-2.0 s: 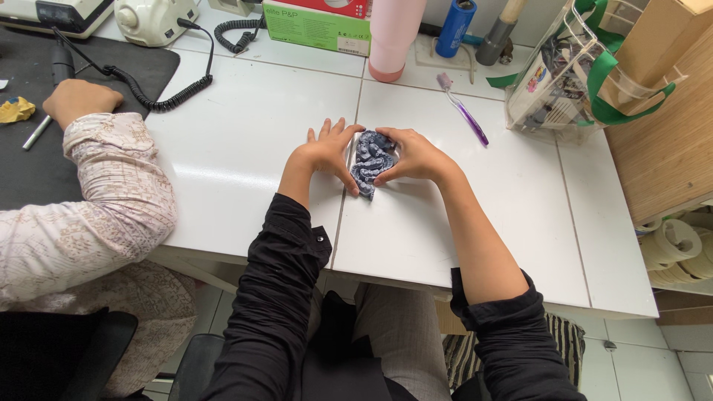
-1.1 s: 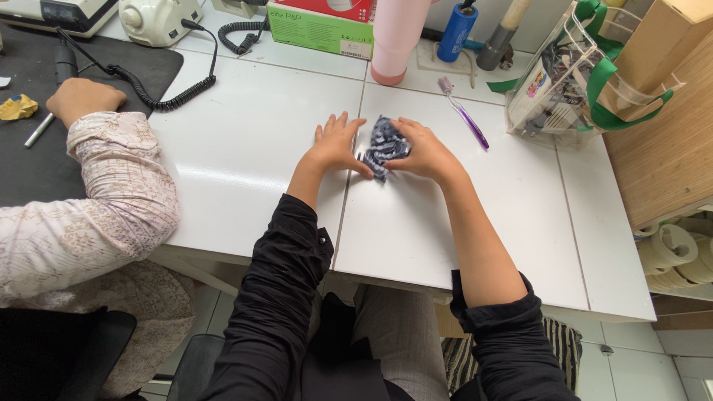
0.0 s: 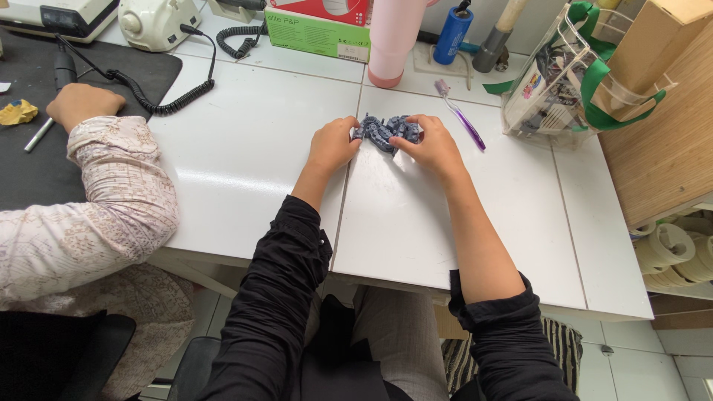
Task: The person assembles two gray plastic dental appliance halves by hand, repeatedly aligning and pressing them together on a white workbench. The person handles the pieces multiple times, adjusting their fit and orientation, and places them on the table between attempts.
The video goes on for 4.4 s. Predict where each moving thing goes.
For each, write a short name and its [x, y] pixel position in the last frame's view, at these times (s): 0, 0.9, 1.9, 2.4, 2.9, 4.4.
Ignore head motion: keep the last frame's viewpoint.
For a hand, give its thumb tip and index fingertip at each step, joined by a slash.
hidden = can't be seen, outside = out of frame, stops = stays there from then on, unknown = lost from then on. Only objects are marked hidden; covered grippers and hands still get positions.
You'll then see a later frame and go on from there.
gray dental arch model: [367, 128] [366, 129] [365, 125] [365, 125] [360, 124] [341, 113]
left hand: [358, 141]/[356, 128] [357, 143]/[352, 132] [354, 142]/[359, 132] [355, 142]/[359, 133] [343, 135]/[354, 131] [371, 134]/[367, 124]
right hand: [393, 142]/[410, 122] [389, 151]/[404, 126] [393, 152]/[400, 139] [391, 150]/[401, 137] [397, 153]/[399, 138] [413, 124]/[415, 114]

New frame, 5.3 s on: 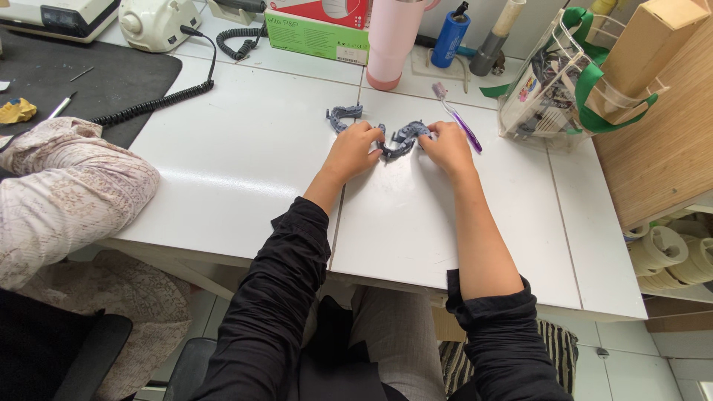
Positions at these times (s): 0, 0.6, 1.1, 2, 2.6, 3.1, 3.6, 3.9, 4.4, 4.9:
gray dental arch model: [413, 131] [414, 113] [387, 129] [399, 134] [395, 141] [395, 141] [395, 141] [394, 142] [394, 142] hidden
left hand: [380, 152]/[380, 142] [381, 126]/[377, 114] [376, 130]/[380, 117] [386, 168]/[382, 118] [381, 158]/[375, 112] [380, 158]/[375, 111] [380, 158]/[374, 111] [371, 141]/[383, 117] [371, 134]/[381, 136] [384, 128]/[391, 103]
right hand: [422, 137]/[429, 131] [418, 125]/[427, 98] [385, 138]/[391, 126] [402, 149]/[397, 128] [403, 158]/[397, 140] [401, 155]/[395, 138] [400, 156]/[395, 140] [419, 133]/[403, 131] [436, 134]/[414, 131] [383, 131]/[392, 99]

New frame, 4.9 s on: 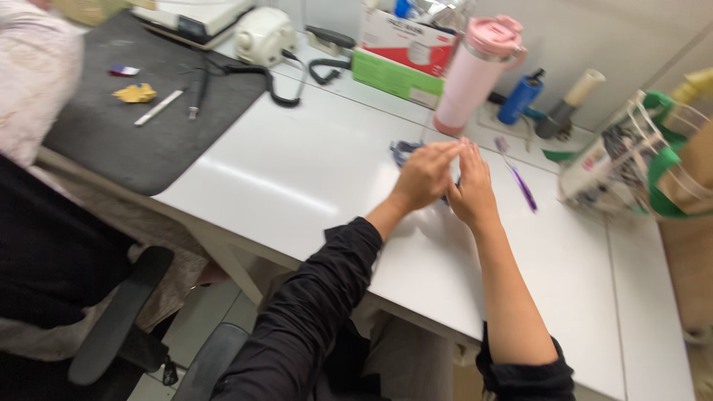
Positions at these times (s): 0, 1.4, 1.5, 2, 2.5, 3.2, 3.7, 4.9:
gray dental arch model: hidden [463, 172] [464, 168] [462, 172] [436, 163] [449, 153] [454, 157] [439, 179]
gray dental arch model: hidden [461, 161] [462, 156] [457, 159] [437, 151] [449, 142] [456, 145] [444, 168]
left hand: [449, 168]/[460, 147] [454, 175]/[459, 143] [459, 176]/[453, 136] [465, 169]/[461, 155] [430, 136]/[434, 137] [438, 152]/[440, 130] [454, 160]/[450, 131] [437, 148]/[449, 164]
right hand: [446, 171]/[460, 144] [449, 166]/[462, 155] [450, 163]/[466, 152] [447, 168]/[467, 150] [427, 172]/[444, 144] [441, 162]/[459, 154] [449, 165]/[467, 155] [435, 173]/[452, 148]

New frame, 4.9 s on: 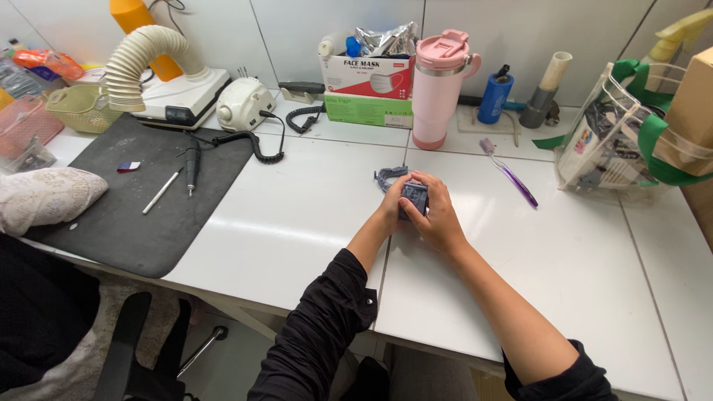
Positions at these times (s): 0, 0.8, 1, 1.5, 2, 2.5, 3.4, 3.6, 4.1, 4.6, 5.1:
gray dental arch model: [412, 206] [399, 192] [397, 195] [401, 195] stops
gray dental arch model: [414, 194] [401, 178] [400, 181] [401, 182] [404, 179] stops
left hand: [408, 175]/[425, 187] [388, 167]/[407, 157] [390, 171]/[408, 160] [390, 171]/[408, 159] [394, 167]/[412, 161] [395, 166]/[411, 160] [395, 165]/[411, 160] [395, 165]/[411, 159] [397, 169]/[411, 160] stops
right hand: [403, 202]/[415, 175] [392, 207]/[411, 166] stops

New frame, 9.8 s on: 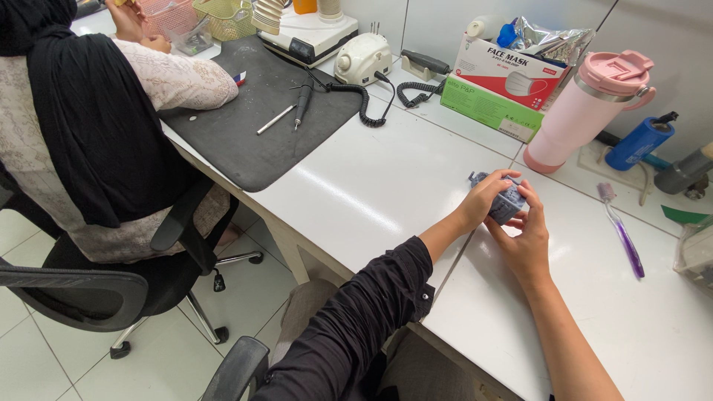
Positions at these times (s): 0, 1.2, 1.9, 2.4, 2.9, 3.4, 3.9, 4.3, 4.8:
gray dental arch model: [504, 207] [508, 177] [494, 181] [516, 206] [504, 200] [501, 199] [517, 212] [514, 215] [512, 217]
gray dental arch model: [510, 196] [513, 165] [499, 171] [523, 196] [512, 191] [508, 189] [524, 197] [522, 205] [520, 203]
left hand: [504, 183]/[520, 175] [505, 169]/[498, 154] [473, 146]/[485, 156] [504, 173]/[504, 198] [483, 162]/[509, 179] [478, 160]/[508, 169] [501, 173]/[506, 199] [502, 175]/[505, 197] [500, 174]/[508, 191]
right hand: [484, 221]/[518, 188] [494, 212]/[530, 181] [494, 213]/[522, 183] [559, 204]/[529, 206] [542, 200]/[524, 196] [546, 200]/[521, 197] [566, 201]/[533, 211] [561, 203]/[532, 208] [555, 206]/[524, 210]

